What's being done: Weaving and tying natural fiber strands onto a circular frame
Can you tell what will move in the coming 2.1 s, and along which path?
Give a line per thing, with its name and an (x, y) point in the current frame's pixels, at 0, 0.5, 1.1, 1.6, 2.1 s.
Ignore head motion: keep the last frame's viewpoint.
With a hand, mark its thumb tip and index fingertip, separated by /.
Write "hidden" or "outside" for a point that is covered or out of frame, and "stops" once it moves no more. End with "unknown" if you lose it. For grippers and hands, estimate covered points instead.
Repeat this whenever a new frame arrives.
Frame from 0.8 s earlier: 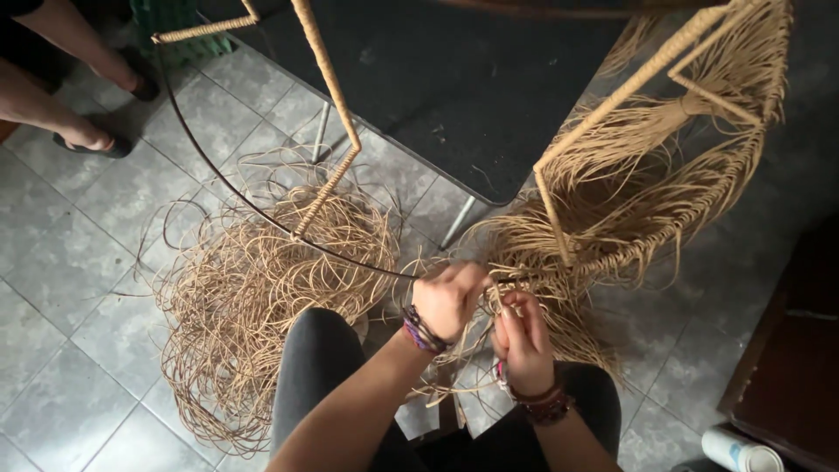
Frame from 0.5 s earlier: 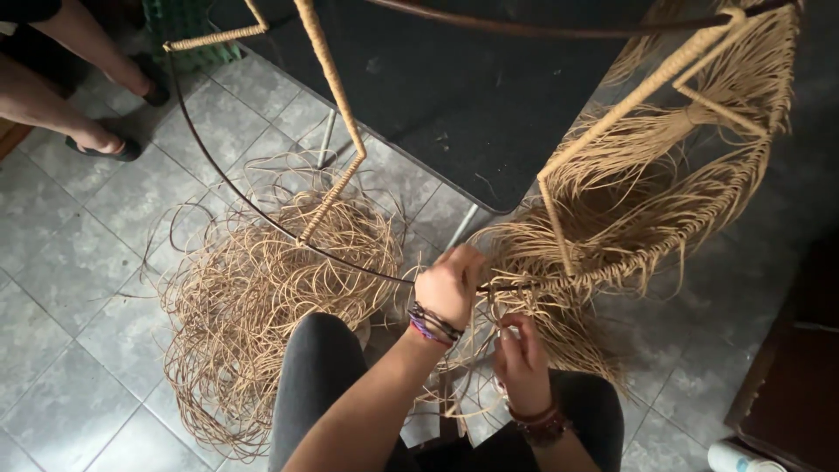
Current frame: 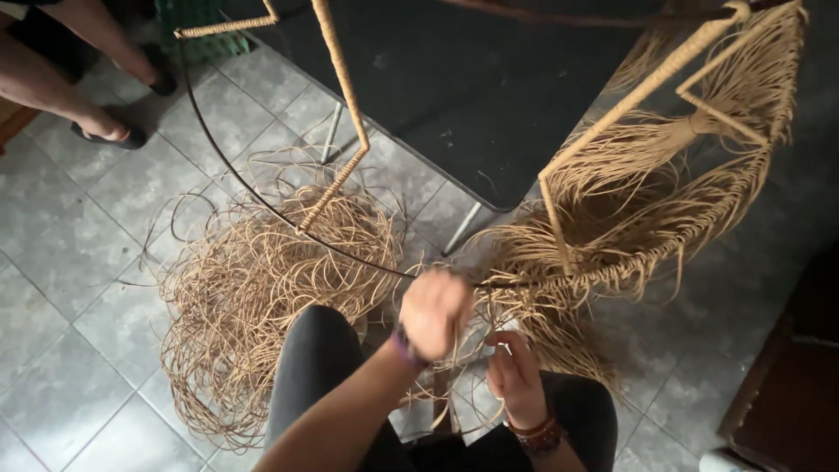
small bunch of tan fiber strands: (488, 323) (494, 313) (530, 311) (534, 326) hidden
left hand: (466, 292)/(466, 291) (474, 306)/(480, 294) (535, 312)/(531, 281) (530, 352)/(536, 323) (376, 303)/(385, 297)
right hand: (499, 345)/(487, 341) (497, 337)/(490, 337) (533, 337)/(537, 340) (520, 358)/(556, 325) (394, 327)/(390, 302)

